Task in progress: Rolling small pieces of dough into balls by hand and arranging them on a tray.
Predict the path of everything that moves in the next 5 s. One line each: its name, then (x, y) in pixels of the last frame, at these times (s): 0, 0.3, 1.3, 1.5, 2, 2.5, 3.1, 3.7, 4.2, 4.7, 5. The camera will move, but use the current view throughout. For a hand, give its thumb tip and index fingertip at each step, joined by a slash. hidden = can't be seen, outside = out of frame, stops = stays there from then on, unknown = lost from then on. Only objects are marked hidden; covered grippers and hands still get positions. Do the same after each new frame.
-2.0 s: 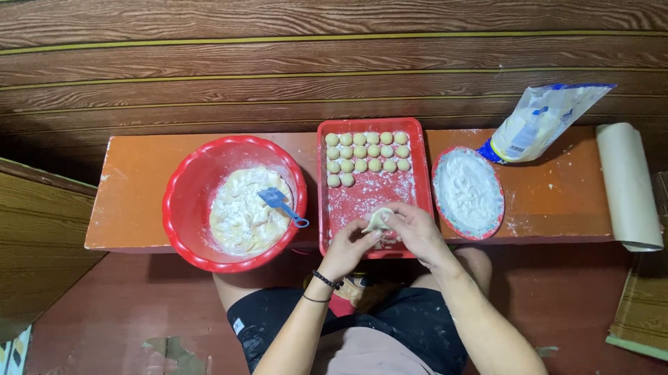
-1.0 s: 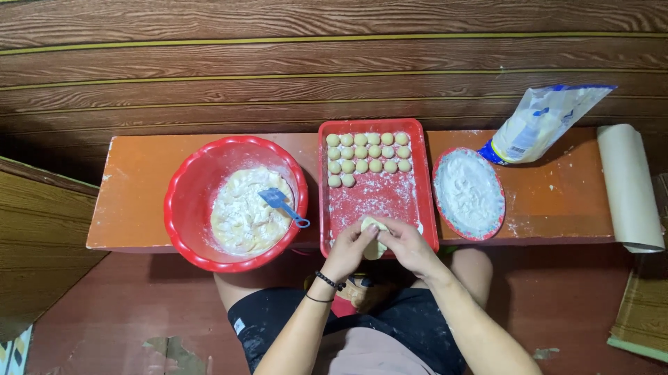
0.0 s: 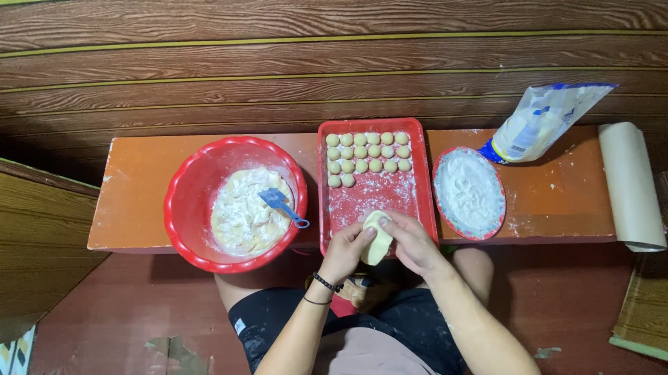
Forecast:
small piece of pale dough: (377, 235) (376, 236) (380, 224) stops
left hand: (371, 230)/(375, 235) (369, 230)/(373, 239) (373, 241)/(377, 233) (374, 232)/(382, 230) (376, 231)/(381, 223) (373, 229)/(369, 216) (367, 225)/(372, 213) (374, 230)/(376, 226) (382, 237)/(382, 227) (377, 231)/(382, 223) (376, 232)/(381, 229)
right hand: (380, 217)/(370, 211) (376, 217)/(366, 214) (391, 202)/(380, 203) (382, 213)/(374, 203) (389, 227)/(380, 222) (373, 234)/(373, 211) (382, 231)/(380, 214) (378, 232)/(374, 210) (373, 222)/(367, 228) (368, 217)/(366, 228) (371, 210)/(366, 218)

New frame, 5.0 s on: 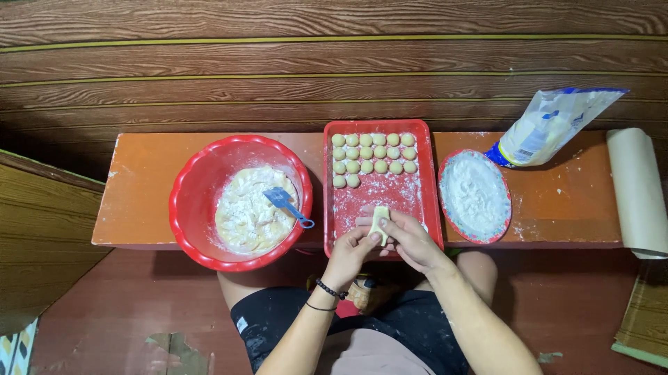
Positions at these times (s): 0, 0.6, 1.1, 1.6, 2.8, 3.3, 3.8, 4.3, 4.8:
small piece of pale dough: (380, 223) (379, 220) (380, 219) (386, 217) (377, 210) stops
left hand: (379, 233)/(384, 229) (378, 227)/(381, 228) (385, 227)/(390, 223) (383, 230)/(388, 224) (373, 216)/(374, 208) (373, 213)/(369, 205) (372, 218)/(370, 207) (367, 218)/(363, 208) (366, 216)/(360, 206)
right hand: (374, 210)/(370, 218) (375, 202)/(369, 215) (378, 205)/(366, 200) (383, 211)/(381, 193) (379, 217)/(374, 206) (376, 215)/(376, 198) (385, 221)/(382, 200) (384, 220)/(385, 205) (387, 214)/(387, 205)

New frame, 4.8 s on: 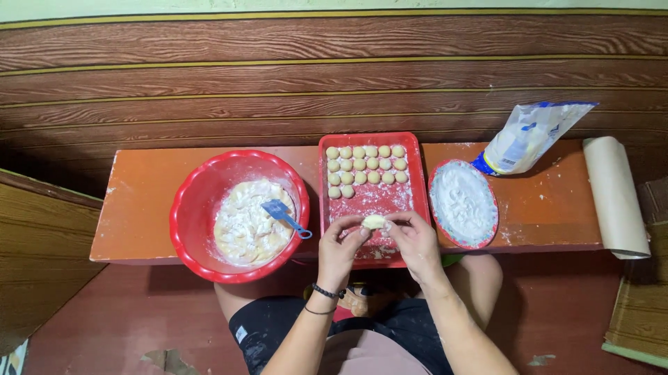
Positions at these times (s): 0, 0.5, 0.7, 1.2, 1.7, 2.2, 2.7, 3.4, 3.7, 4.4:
small piece of pale dough: (374, 222) (375, 215) (376, 211) (370, 222) (371, 228) (368, 229) (372, 236) (378, 229) (375, 239) (366, 240)
left hand: (366, 230)/(360, 219) (369, 226)/(366, 218) (371, 234)/(369, 218) (367, 231)/(363, 214) (364, 231)/(365, 222) (364, 235)/(362, 223) (373, 246)/(368, 223) (373, 252)/(373, 231) (369, 242)/(370, 227) (352, 227)/(372, 221)
right hand: (386, 227)/(386, 218) (382, 222)/(387, 219) (377, 226)/(385, 216) (381, 230)/(380, 219) (383, 234)/(377, 228) (383, 234)/(378, 230) (383, 240)/(383, 225) (388, 239)/(385, 226) (387, 238)/(384, 232) (396, 236)/(387, 222)

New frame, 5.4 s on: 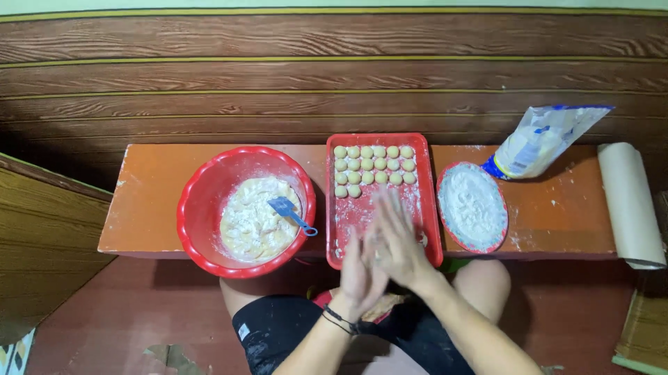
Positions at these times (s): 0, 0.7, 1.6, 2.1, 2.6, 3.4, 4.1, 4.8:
small piece of pale dough: hidden hidden (383, 245) (378, 249) (372, 253) hidden hidden hidden
left hand: (354, 228)/(389, 212) (364, 238)/(377, 219) (373, 235)/(389, 218) (366, 241)/(402, 231) (364, 233)/(387, 218) (367, 258)/(389, 245) (377, 224)/(396, 213) (371, 248)/(397, 243)
right hand: (372, 236)/(375, 197) (358, 231)/(360, 193) (398, 216)/(395, 180) (349, 266)/(348, 220) (396, 239)/(385, 194) (368, 246)/(374, 202) (356, 249)/(350, 206) (368, 242)/(376, 200)

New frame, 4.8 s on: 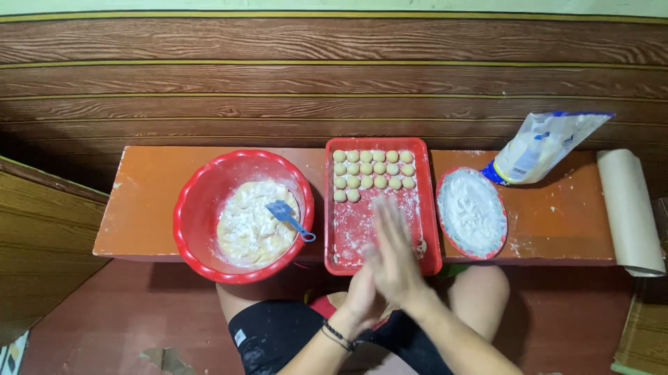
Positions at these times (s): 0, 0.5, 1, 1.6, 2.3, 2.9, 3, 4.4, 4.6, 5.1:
left hand: (370, 251)/(396, 246) (342, 231)/(384, 219) (353, 230)/(387, 212) (367, 244)/(394, 236) (352, 240)/(385, 232) (356, 234)/(391, 224) (370, 229)/(369, 214) (376, 243)/(384, 225) (369, 241)/(393, 222) (338, 230)/(377, 217)
right hand: (367, 245)/(375, 203) (337, 288)/(333, 240) (344, 276)/(345, 219) (369, 235)/(371, 199) (360, 242)/(362, 205) (350, 274)/(344, 230) (367, 246)/(370, 206) (378, 247)/(367, 205) (350, 274)/(347, 215) (348, 278)/(343, 236)

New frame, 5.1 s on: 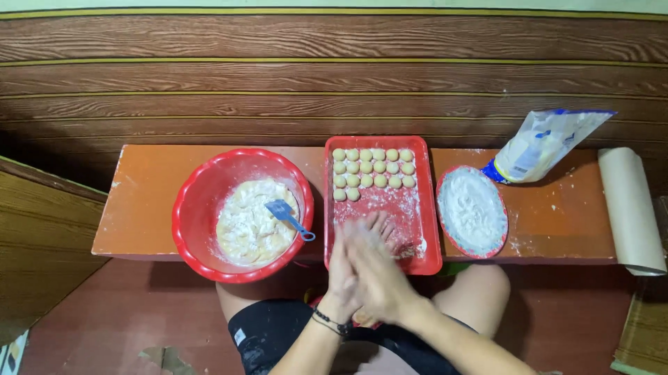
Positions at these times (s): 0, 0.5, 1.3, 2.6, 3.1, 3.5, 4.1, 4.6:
small piece of pale dough: hidden hidden hidden (363, 268) hidden hidden hidden (373, 254)
left hand: (338, 228)/(376, 215) (382, 245)/(388, 219) (340, 231)/(383, 220) (327, 230)/(365, 211) (374, 249)/(410, 242) (375, 248)/(396, 228) (334, 223)/(372, 208) (342, 233)/(384, 222)
right hand: (347, 276)/(343, 234) (380, 244)/(371, 197) (358, 274)/(357, 229) (355, 274)/(351, 228) (362, 257)/(364, 208) (355, 276)/(357, 218) (345, 302)/(338, 249) (359, 253)/(368, 208)

